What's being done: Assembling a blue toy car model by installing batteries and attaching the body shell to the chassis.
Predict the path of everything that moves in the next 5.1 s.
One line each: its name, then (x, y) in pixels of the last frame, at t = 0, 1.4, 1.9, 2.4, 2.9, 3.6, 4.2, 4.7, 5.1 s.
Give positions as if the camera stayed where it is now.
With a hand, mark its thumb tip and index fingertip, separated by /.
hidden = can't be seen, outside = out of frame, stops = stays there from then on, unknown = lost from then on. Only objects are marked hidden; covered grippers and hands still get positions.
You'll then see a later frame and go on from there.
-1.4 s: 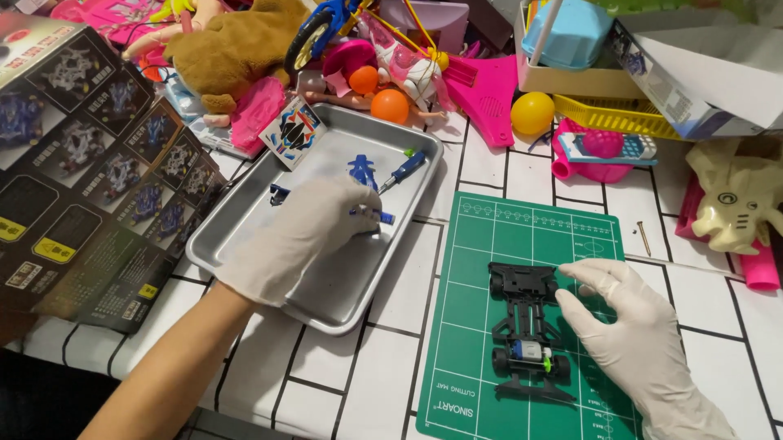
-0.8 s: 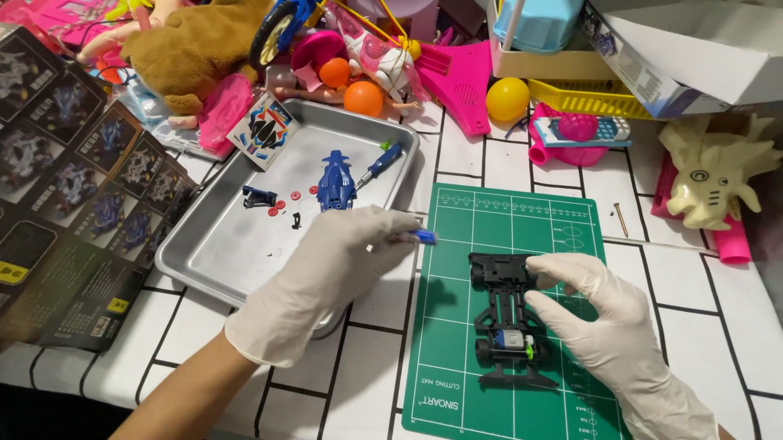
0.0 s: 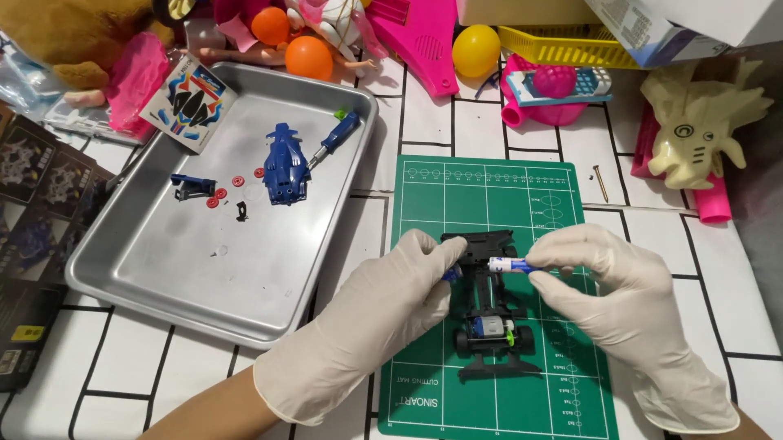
black toy car chassis: (487, 303) (483, 299) (478, 300) (480, 300) (479, 299) (475, 295) (466, 304) stops
blue and white AA battery: (513, 265) (487, 278) (483, 280) (480, 281) (478, 283) (468, 277) stops
blue and white AA battery: (450, 274) hidden hidden hidden hidden (445, 266) (480, 293) (478, 290) (483, 278)
left hand: (436, 290)/(459, 251) (476, 354)/(455, 229) (475, 358)/(458, 231) (477, 361)/(458, 234) (477, 362)/(458, 232) (457, 279)/(477, 237) (483, 300)/(490, 244) (481, 278)/(478, 261) (471, 288)/(456, 220)
right hand: (532, 275)/(533, 262) (515, 304)/(509, 288) (505, 322)/(490, 303) (518, 310)/(495, 300) (528, 301)/(494, 301) (531, 275)/(522, 271) (486, 315)/(500, 273) (478, 316)/(483, 292) (496, 294)/(499, 277)

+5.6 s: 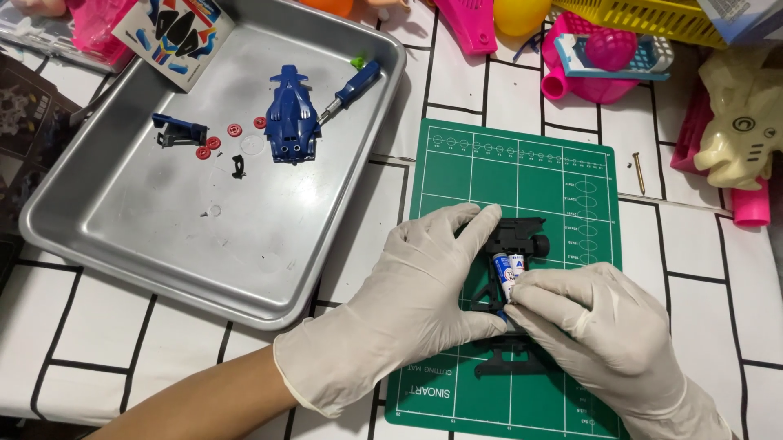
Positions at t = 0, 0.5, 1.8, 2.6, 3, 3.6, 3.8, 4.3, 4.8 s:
black toy car chassis: (508, 293) (510, 293) (525, 297) (548, 297) (548, 304) (544, 309) (544, 309) (538, 307) (540, 316)
blue and white AA battery: (517, 269) (517, 269) (541, 289) (564, 299) (563, 308) (559, 315) (556, 313) (549, 310) (549, 321)
blue and white AA battery: (505, 276) (502, 279) (510, 282) (522, 287) (522, 294) (525, 302) (524, 300) (520, 298) (520, 308)
left hand: (507, 333)/(497, 207) (505, 345)/(497, 214) (520, 301)/(489, 218) (551, 306)/(515, 190) (547, 313)/(515, 195) (547, 322)/(523, 212) (544, 318)/(521, 217) (538, 315)/(521, 219) (545, 326)/(520, 218)
right hand: (508, 306)/(518, 291) (526, 295)/(508, 291) (558, 268)/(557, 222) (561, 284)/(584, 196) (563, 298)/(569, 195) (549, 278)/(547, 212) (551, 276)/(547, 214) (552, 277)/(554, 215) (537, 284)/(545, 220)

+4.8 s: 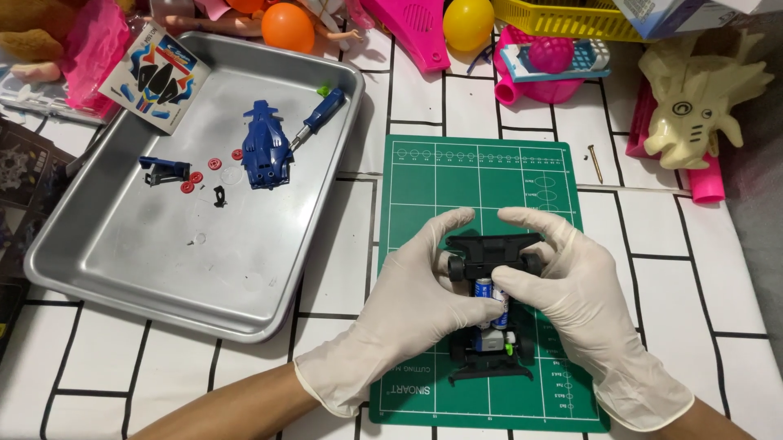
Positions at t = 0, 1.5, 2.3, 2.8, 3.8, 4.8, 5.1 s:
black toy car chassis: (491, 301) (492, 302) (489, 300) (473, 289) (471, 300) stops
blue and white AA battery: (500, 306) (502, 306) (498, 300) (481, 277) (481, 290) (490, 282) (487, 269)
blue and white AA battery: (483, 298) (485, 299) (482, 294) (465, 273) hidden (476, 272) (474, 268)
left hand: (498, 310)/(474, 215) (498, 310)/(483, 223) (490, 309)/(473, 218) (476, 291)/(450, 209) (466, 291)/(464, 255) (469, 313)/(492, 262) (484, 281)/(501, 258)
right hand: (495, 274)/(501, 214) (497, 270)/(490, 218) (507, 258)/(491, 211) (502, 268)/(494, 224) (483, 308)/(481, 269) (497, 278)/(477, 259) (494, 265)/(493, 252)

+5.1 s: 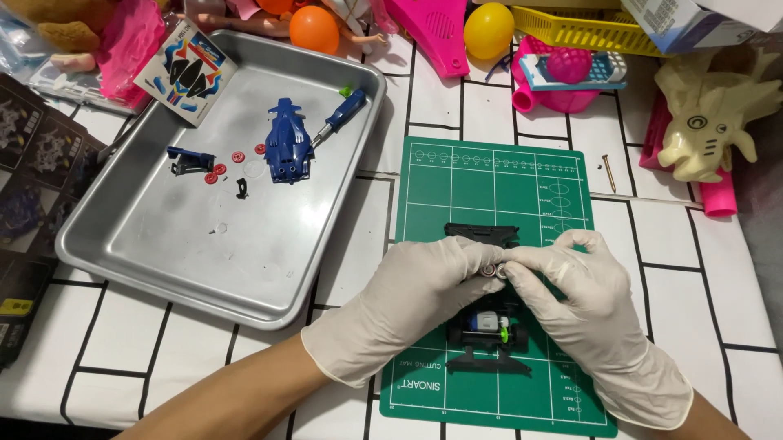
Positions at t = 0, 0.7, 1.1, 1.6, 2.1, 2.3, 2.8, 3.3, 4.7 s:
blue and white AA battery: (502, 270) (367, 185) (291, 246) (309, 253) stops
blue and white AA battery: (488, 269) (363, 183) (285, 244) (299, 237) (286, 235) stops
blue car body shell: (288, 142) (288, 142) (288, 142) (288, 142) (288, 142) (288, 142) (288, 142) (294, 138) (471, 235)
blue rear spoiler: (192, 156) (192, 156) (192, 156) (192, 156) (192, 156) (193, 154) (195, 135) hidden (229, 165)
left hand: (499, 281)/(517, 259) (362, 207)/(376, 188) (298, 243)/(293, 230) (284, 209)/(284, 234) (184, 166)/(189, 134) (185, 161)/(195, 148) (178, 147)/(199, 137) (314, 178)/(287, 115) (450, 227)/(458, 235)
right hand: (510, 266)/(509, 252) (528, 259)/(525, 230) (527, 261)/(522, 233) (531, 262)/(526, 232) (531, 260)/(527, 228) (531, 261)/(526, 230) (533, 262)/(526, 231) (535, 259)/(528, 231) (534, 274)/(534, 227)

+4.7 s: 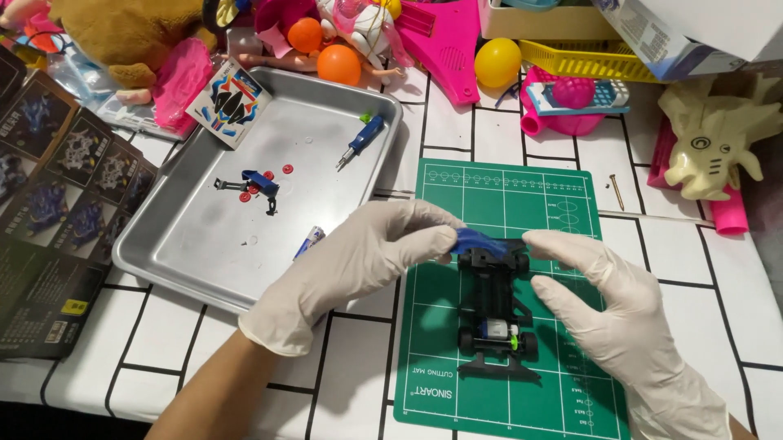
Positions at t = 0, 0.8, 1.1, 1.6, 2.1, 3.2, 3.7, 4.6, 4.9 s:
blue car body shell: (475, 242) (510, 269) (508, 278) (498, 295) (495, 290) (493, 290) (499, 286) stops
small black body clip: (272, 205) (272, 205) (272, 205) (272, 205) (272, 205) (272, 205) (272, 205) (345, 193) (493, 299)
left hand: (454, 234)/(463, 243) (499, 293)/(499, 248) (501, 313)/(502, 260) (489, 359)/(493, 262) (478, 347)/(478, 237) (486, 346)/(476, 235) (259, 200)/(246, 202) (338, 202)/(342, 206) (486, 305)/(496, 292)
right hand: (537, 282)/(535, 237) (539, 284)/(528, 254) (540, 291)/(525, 263) (529, 320)/(516, 293) (525, 318)/(514, 289) (520, 330)/(511, 288) (524, 330)/(510, 286) (531, 323)/(521, 284) (538, 316)/(541, 286)

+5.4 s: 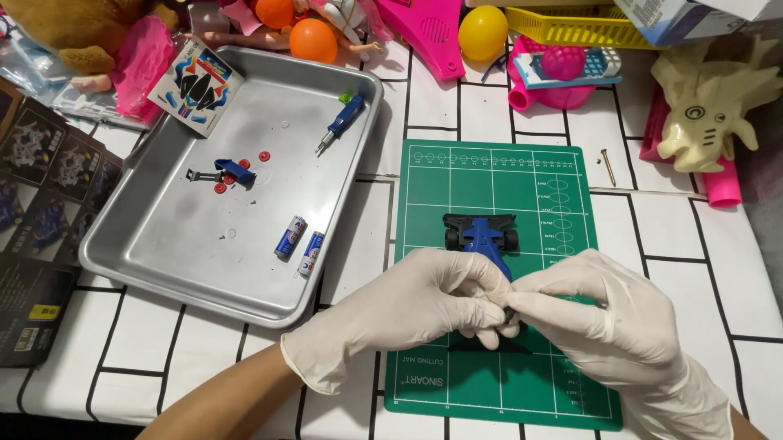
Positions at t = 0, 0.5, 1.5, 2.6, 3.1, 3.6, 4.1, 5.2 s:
black toy car chassis: (482, 263) (481, 289) (478, 280) (478, 262) (483, 272) (485, 287) stops
blue car body shell: (487, 254) (484, 277) (489, 274) (490, 264) (489, 272) stops
small black body clip: (508, 310) (509, 330) hidden hidden hidden (547, 290) (558, 279) hidden
long black plastic bracket: (204, 176) (204, 176) (204, 176) (204, 176) (204, 176) (204, 176) (201, 173) (410, 236)
left hand: (504, 314)/(507, 314) (480, 333)/(498, 281) (475, 336)/(486, 295) (485, 319)/(484, 290) (477, 333)/(498, 276) (413, 216)/(398, 199) (184, 187)/(200, 170) (392, 244)/(412, 228)
right hand: (520, 304)/(505, 295) (514, 337)/(515, 322) (489, 330)/(495, 322) (486, 330)/(494, 319) (489, 336)/(492, 328) (556, 294)/(555, 291) (568, 283)/(570, 276) (488, 331)/(478, 275)

